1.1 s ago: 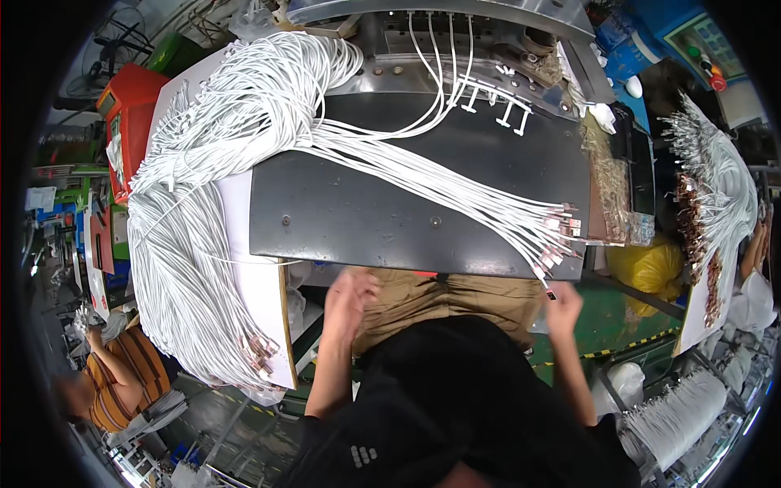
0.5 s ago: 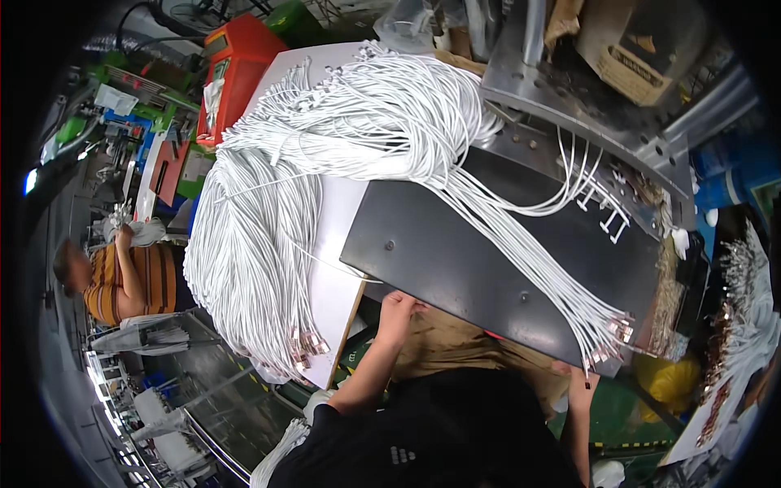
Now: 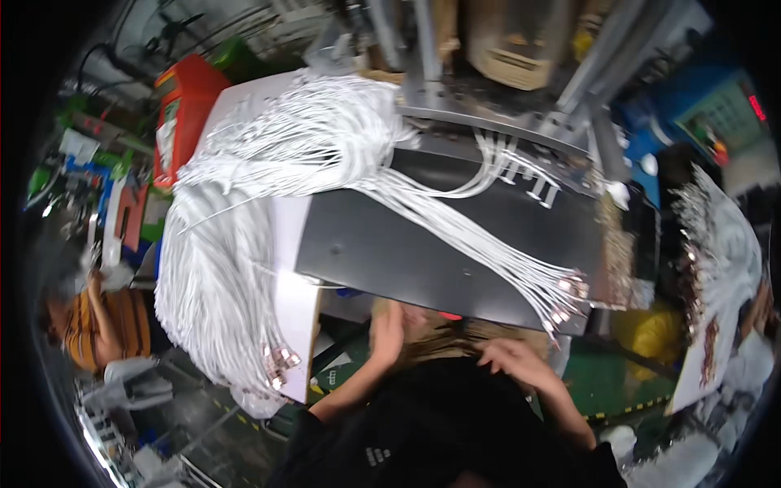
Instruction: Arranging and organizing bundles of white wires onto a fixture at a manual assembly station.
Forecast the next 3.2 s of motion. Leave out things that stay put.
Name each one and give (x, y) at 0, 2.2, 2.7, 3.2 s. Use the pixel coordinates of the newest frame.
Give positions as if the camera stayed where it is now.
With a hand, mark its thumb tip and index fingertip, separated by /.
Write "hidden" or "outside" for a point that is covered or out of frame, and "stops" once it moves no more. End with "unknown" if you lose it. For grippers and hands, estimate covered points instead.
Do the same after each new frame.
left hand: (407, 307)/(413, 315) (407, 192)/(413, 180) (408, 192)/(411, 180) (400, 194)/(407, 180)

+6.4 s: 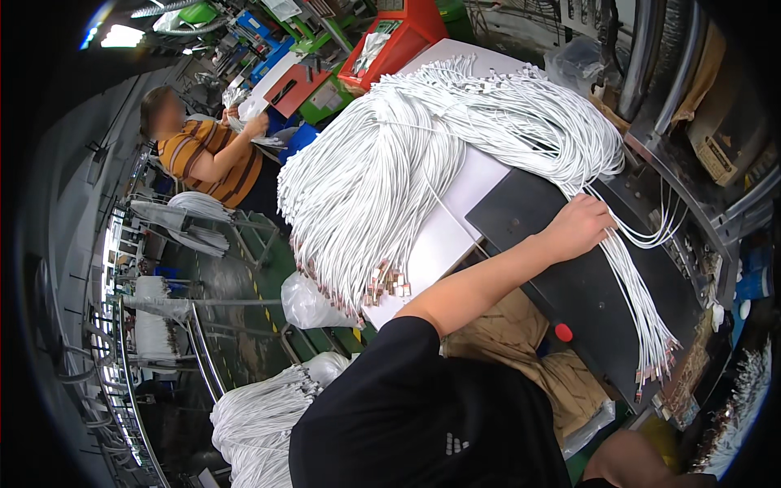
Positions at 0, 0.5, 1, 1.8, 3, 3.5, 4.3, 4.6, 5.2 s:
second set of four white cables: hidden hidden (660, 256) (572, 306) (608, 285) (609, 283) (609, 293) stops
left hand: (606, 235)/(612, 228) (608, 232)/(614, 225) (620, 232)/(619, 229) (628, 329)/(609, 340) (640, 257)/(643, 265) (639, 257)/(642, 264) (654, 292)/(646, 292) stops

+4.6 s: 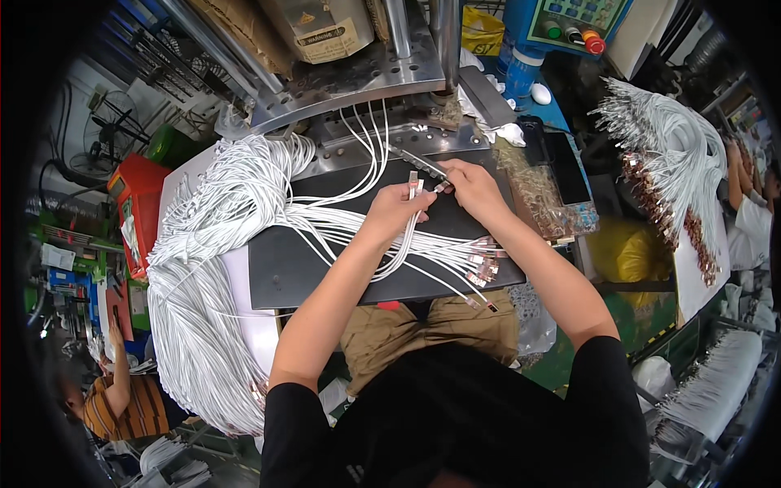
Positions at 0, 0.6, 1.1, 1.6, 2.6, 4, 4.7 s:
first set of four white cables: (375, 165) (375, 165) (375, 165) (375, 165) (375, 165) (276, 135) hidden
second set of four white cables: (406, 235) (405, 236) (410, 234) (410, 233) (425, 232) stops
metal fixture bar: (425, 165) (425, 174) (430, 172) (432, 170) (427, 182) (439, 185) (439, 185)
metal fixture bar: hidden hidden hidden hidden hidden (376, 138) (417, 137)
white plastic sprue: hidden hidden hidden hidden hidden (377, 142) (415, 147)
left hand: (433, 193)/(433, 199) (428, 192)/(431, 202) (423, 195)/(419, 206) (412, 189)/(412, 202) (454, 213)/(442, 216) (225, 180)/(207, 186) (230, 180)/(227, 193)
right hand: (448, 173)/(439, 167) (439, 189)/(435, 179) (440, 191)/(444, 176) (444, 193)/(447, 178) (448, 176)/(450, 180) (411, 133)/(423, 123) (454, 150)/(460, 135)

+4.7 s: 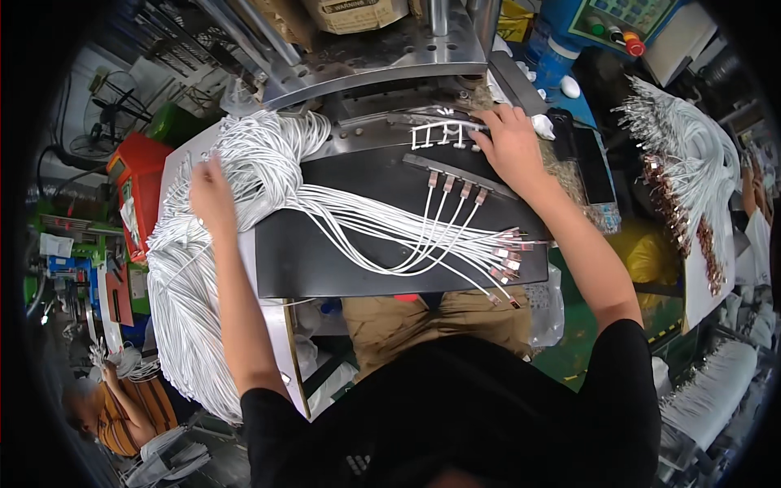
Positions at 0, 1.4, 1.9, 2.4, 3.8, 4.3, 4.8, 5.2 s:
second set of four white cables: (439, 227) (401, 127) (400, 137) stops
left hand: (233, 162)/(230, 175) (420, 123)/(407, 125) (400, 95)/(392, 90) (390, 107)/(386, 83) (373, 105)/(368, 82) (372, 101)/(372, 75) (367, 103)/(365, 78) (383, 325)/(394, 335)
right hand: (478, 138)/(485, 123) (424, 49)/(426, 45) (415, 77)/(417, 69) (405, 84)/(408, 66) (388, 104)/(389, 78) (406, 97)/(406, 78) (405, 99)/(403, 80) (545, 207)/(540, 199)

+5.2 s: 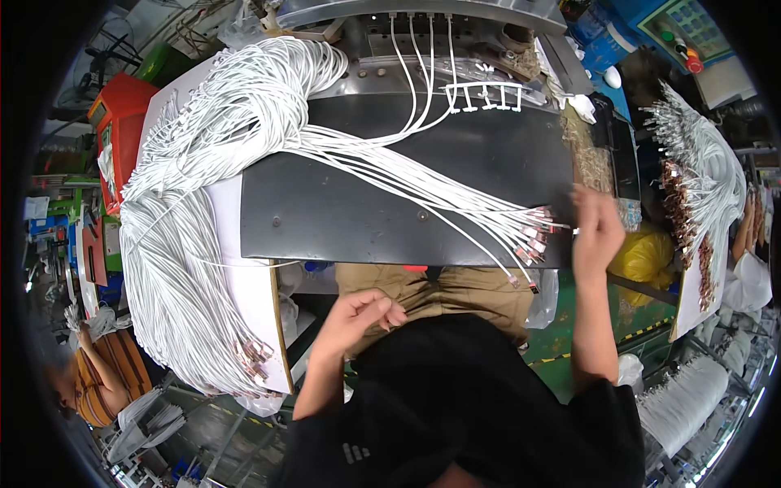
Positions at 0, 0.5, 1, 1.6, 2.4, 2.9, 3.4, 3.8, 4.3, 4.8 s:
third set of four white cables: hidden hidden hidden hidden hidden hidden hidden hidden (411, 120) (459, 141)
bundle of white cables with copper plugs: (451, 195) (449, 196) (448, 172) (448, 172) (448, 172) (426, 164) (456, 177) (502, 185) (491, 195) (491, 195)
white plastic sprue: (484, 96) (484, 96) (484, 96) (484, 96) (484, 96) (484, 96) (584, 285) hidden hidden hidden
left hand: (388, 296)/(398, 307) (374, 156)/(359, 167) (443, 213)/(426, 218) (322, 261)/(338, 271) (351, 252)/(369, 260) (502, 233)/(513, 184) (328, 160)/(329, 137) (425, 180)/(427, 160) (375, 132)/(368, 132) (408, 152)/(388, 150)
right hand: (579, 192)/(574, 182) (422, 50)/(425, 38) (529, 106)/(526, 87) (511, 269)/(511, 267) (531, 254)/(531, 240) (538, 156)/(528, 152) (583, 268)/(571, 275) (530, 236)/(554, 200) (469, 150)/(465, 131) (507, 151)/(499, 139)

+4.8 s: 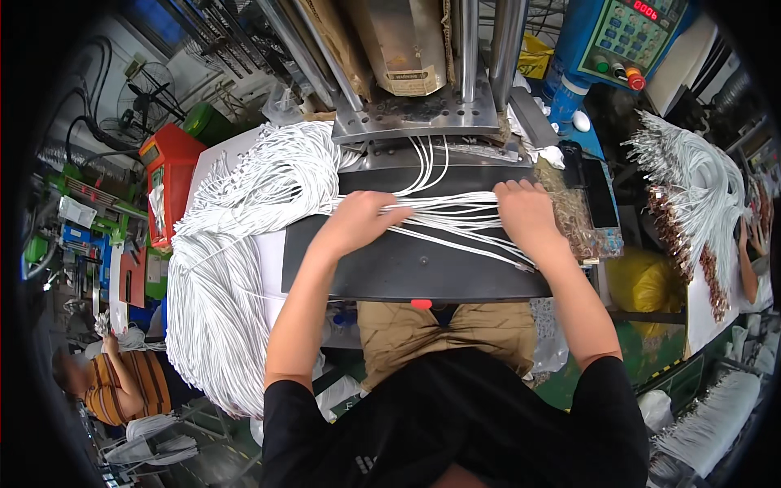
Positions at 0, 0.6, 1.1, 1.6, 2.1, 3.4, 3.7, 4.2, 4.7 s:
third set of four white cables: (451, 200) (436, 201) (466, 192) (450, 240) (443, 236) stops
left hand: (411, 211)/(397, 211) (422, 206)/(416, 197) (434, 201)/(429, 189) (438, 255)/(443, 257) (459, 223)/(469, 227) (464, 200)/(467, 209) (463, 199)/(467, 207) stops
right hand: (492, 204)/(485, 195) (456, 207)/(456, 195) (507, 195)/(497, 183) (488, 218)/(480, 199) (477, 197)/(465, 189) (480, 177)/(472, 170) (481, 178)/(471, 171) (480, 189)/(474, 178) (478, 196)/(471, 185)

